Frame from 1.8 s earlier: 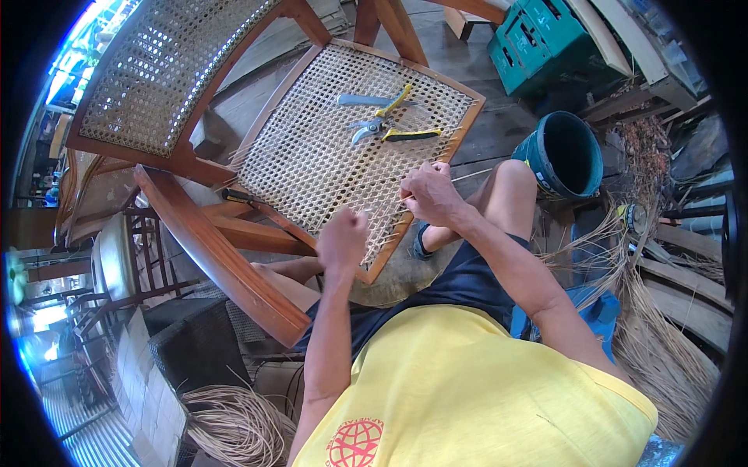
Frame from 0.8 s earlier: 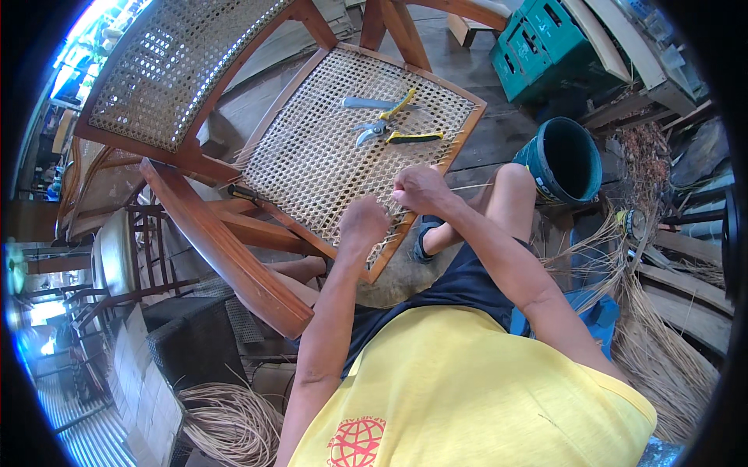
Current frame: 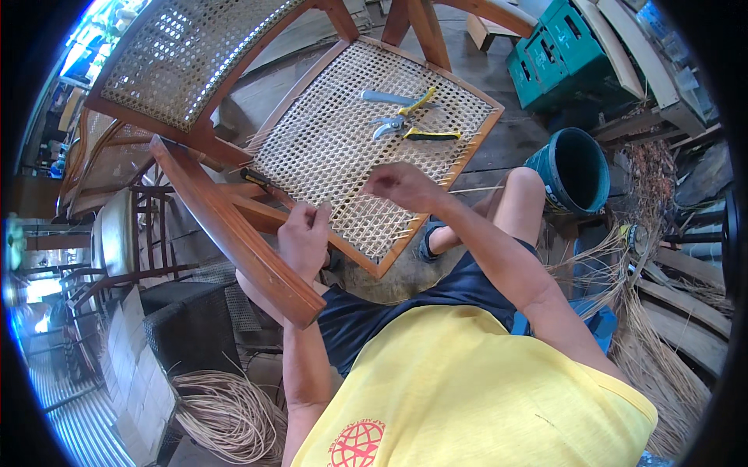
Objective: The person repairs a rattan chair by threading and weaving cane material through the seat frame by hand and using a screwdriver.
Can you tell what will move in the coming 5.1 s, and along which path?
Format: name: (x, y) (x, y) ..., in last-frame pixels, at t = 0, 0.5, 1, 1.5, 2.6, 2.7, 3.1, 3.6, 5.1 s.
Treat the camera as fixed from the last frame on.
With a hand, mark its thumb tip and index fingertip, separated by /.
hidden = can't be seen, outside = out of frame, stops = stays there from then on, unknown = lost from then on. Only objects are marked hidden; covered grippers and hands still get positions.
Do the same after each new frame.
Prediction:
thin cane strand: (348, 197) (395, 197) (387, 205) (359, 195) (351, 204) (348, 210) (359, 202) (373, 202) (363, 205)
small flat metal weaving tool: (328, 207) (356, 208) (381, 209) (344, 200) hidden hidden (351, 211) hidden (356, 213)
left hand: (326, 208)/(322, 221) (378, 207)/(369, 208) (379, 208)/(369, 219) (339, 205)/(334, 213) (306, 241)/(303, 250) (305, 254)/(304, 259) (345, 216)/(341, 221) (356, 215)/(352, 219) (347, 219)/(342, 222)
right hand: (366, 195)/(369, 193) (406, 184)/(410, 185) (400, 202)/(400, 200) (371, 190)/(379, 191) (390, 203)/(380, 194) (380, 207)/(369, 200) (368, 195)/(371, 193) (386, 196)/(389, 192) (373, 197)/(380, 193)

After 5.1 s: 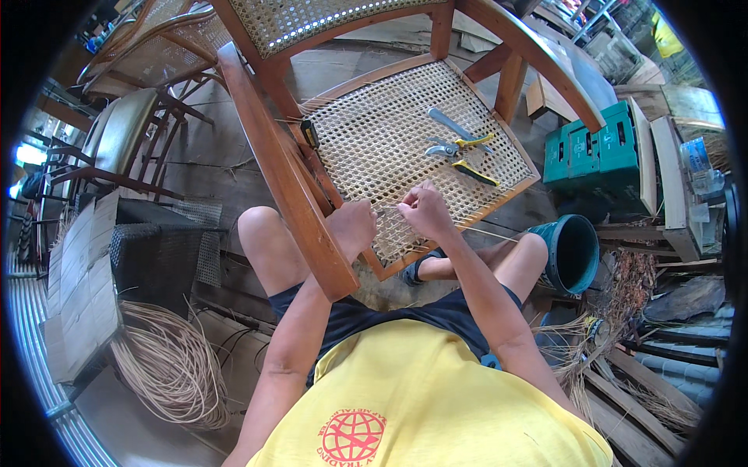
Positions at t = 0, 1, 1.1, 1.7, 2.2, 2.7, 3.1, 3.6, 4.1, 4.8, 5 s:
thin cane strand: (389, 208) (364, 212) (364, 212) (384, 206) (373, 204) (363, 208) (376, 205) (376, 199) (357, 203) (352, 196) (369, 198)
small flat metal weaving tool: (381, 212) (338, 220) (341, 219) (351, 212) (359, 207) (354, 208) (350, 209) (360, 190) (352, 190) (341, 209) (358, 204)
left hand: (370, 214)/(364, 215) (328, 227)/(322, 227) (336, 224)/(330, 223) (363, 210)/(358, 213) (359, 211)/(347, 221) (346, 230)/(337, 225) (361, 213)/(352, 212) (359, 196)/(348, 197) (352, 198)/(342, 198) (341, 206)/(332, 213) (353, 205)/(342, 213)
right hand: (400, 205)/(407, 204) (378, 215)/(377, 206) (377, 213)/(376, 205) (396, 203)/(402, 201) (386, 219)/(390, 211) (374, 215)/(371, 196) (390, 204)/(401, 198) (384, 203)/(390, 195) (359, 202)/(359, 201) (356, 180)/(358, 182) (372, 193)/(378, 193)

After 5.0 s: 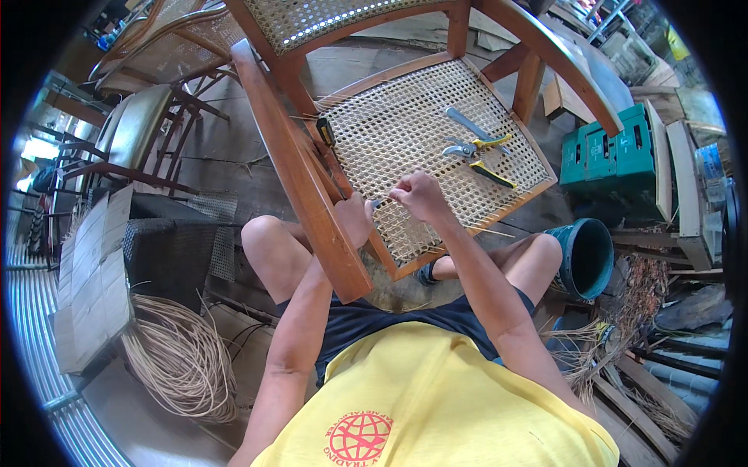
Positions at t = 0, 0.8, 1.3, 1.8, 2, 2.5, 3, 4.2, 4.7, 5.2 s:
thin cane strand: (386, 197) (382, 202) (359, 198) (379, 196) (385, 203) (373, 199) (350, 197) (372, 199) (362, 198) (350, 197)
small flat metal weaving tool: (375, 203) (378, 207) (374, 203) (371, 199) (371, 200) (370, 201) hidden hidden (358, 201) (354, 201)
left hand: (369, 203)/(359, 212) (382, 200)/(370, 205) (270, 240)/(269, 245) (360, 206)/(356, 208) (360, 206)/(357, 208) (368, 201)/(358, 205) (288, 221)/(281, 231) (351, 204)/(346, 206) (357, 201)/(344, 208) (342, 220)/(329, 212)
right hand: (389, 192)/(395, 192) (390, 203)/(396, 202) (382, 204)/(377, 194) (390, 191)/(397, 191) (393, 193)/(400, 194) (379, 198)/(386, 197) (386, 201)/(383, 191) (381, 194)/(385, 192) (368, 197)/(372, 196) (391, 193)/(398, 179)

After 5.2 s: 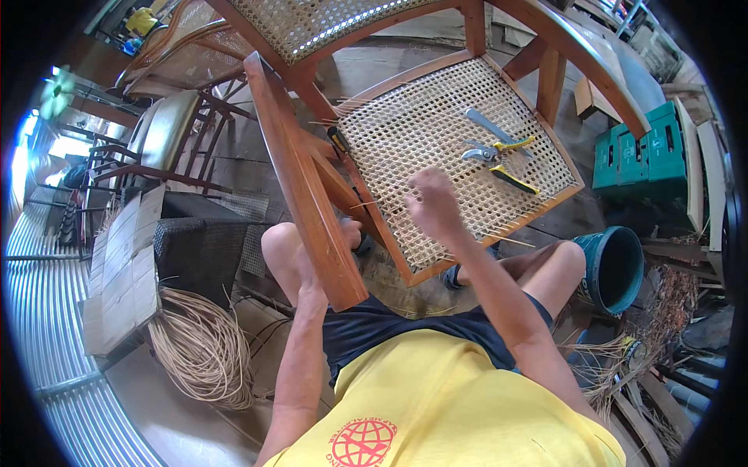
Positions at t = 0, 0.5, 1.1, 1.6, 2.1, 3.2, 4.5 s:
yellow-handled pruning shears: (496, 158) (498, 157) (504, 166) (394, 240) (390, 227) (465, 145) (465, 145)
small flat metal weaving tool: (374, 205) (370, 205) (359, 208) (355, 201) (357, 201) (364, 210) hidden
left hand: (357, 226)/(346, 217) (379, 206)/(367, 206) (363, 209)/(356, 205) (360, 202)/(356, 192) (361, 201)/(355, 194) (371, 207)/(368, 197) (395, 224)/(389, 216)
right hand: (411, 198)/(418, 184) (500, 187)/(503, 138) (497, 181)/(501, 170) (388, 226)/(382, 237) (382, 213)/(377, 224) (381, 202)/(382, 199) (385, 202)/(383, 197)

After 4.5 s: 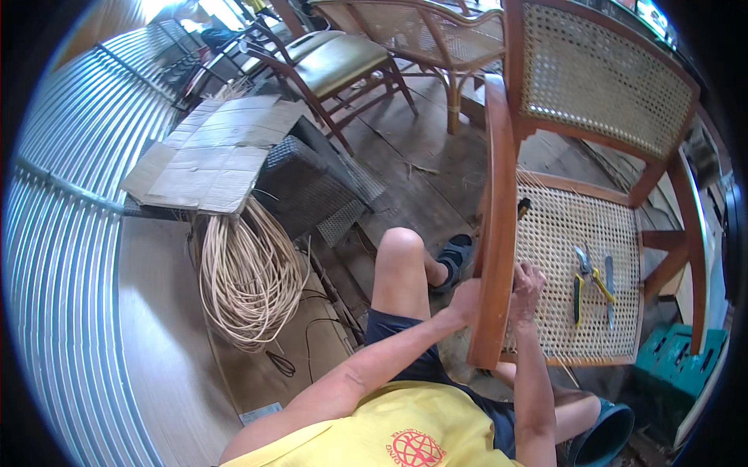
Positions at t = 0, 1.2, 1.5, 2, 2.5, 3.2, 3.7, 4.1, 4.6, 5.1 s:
small flat metal weaving tool: hidden hidden hidden hidden hidden (475, 274) (473, 279) (476, 284) (464, 292) hidden
left hand: (489, 293)/(487, 283) (479, 307)/(480, 289) (481, 304)/(483, 291) (485, 305)/(484, 292) (482, 282)/(481, 274) (482, 278)/(485, 257) (480, 279)/(484, 262) (483, 278)/(488, 265) (480, 285)/(471, 280) (475, 265)/(474, 278)
right hand: (499, 274)/(502, 269) (502, 271)/(506, 271) (500, 272)/(503, 268) (501, 272)/(505, 270) (553, 316)/(566, 312) (552, 357)/(552, 361) (557, 348)/(555, 360) (566, 348)/(560, 359) (563, 363)/(570, 353) (549, 356)/(550, 358)

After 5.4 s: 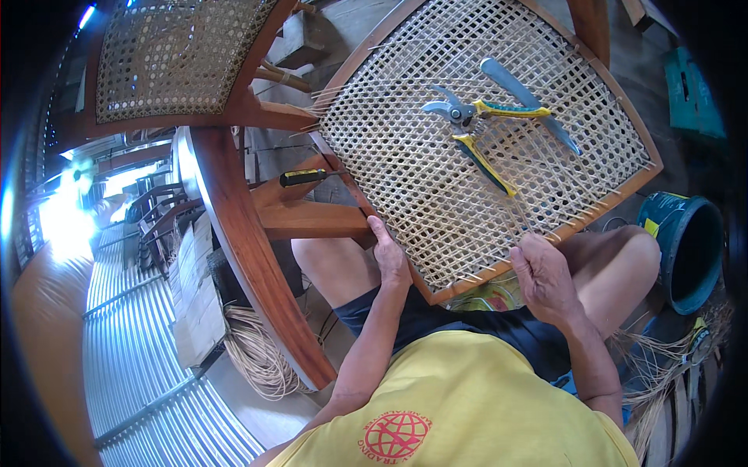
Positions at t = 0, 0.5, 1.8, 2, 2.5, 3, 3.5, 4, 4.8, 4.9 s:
thin cane strand: hidden hidden (394, 218) (399, 220) (382, 210) (396, 204) (390, 201) (380, 211) (390, 215) (393, 214)
small flat metal weaving tool: hidden hidden (390, 228) (400, 227) (389, 220) (384, 222) (391, 209) (377, 228) (385, 229) (388, 229)
left hand: (370, 218)/(394, 213) (367, 218)/(395, 218) (393, 221)/(389, 215) (397, 221)/(390, 214) (386, 216)/(381, 208) (391, 220)/(374, 203) (391, 210)/(379, 195) (383, 224)/(368, 208) (390, 222)/(386, 214) (392, 219)/(390, 213)
right hand: (512, 254)/(526, 265) (508, 261)/(516, 268) (407, 218)/(397, 207) (405, 217)/(396, 209) (390, 217)/(390, 210) (401, 204)/(398, 198) (395, 206)/(388, 197) (385, 214)/(385, 207) (399, 222)/(393, 215) (399, 222)/(395, 215)

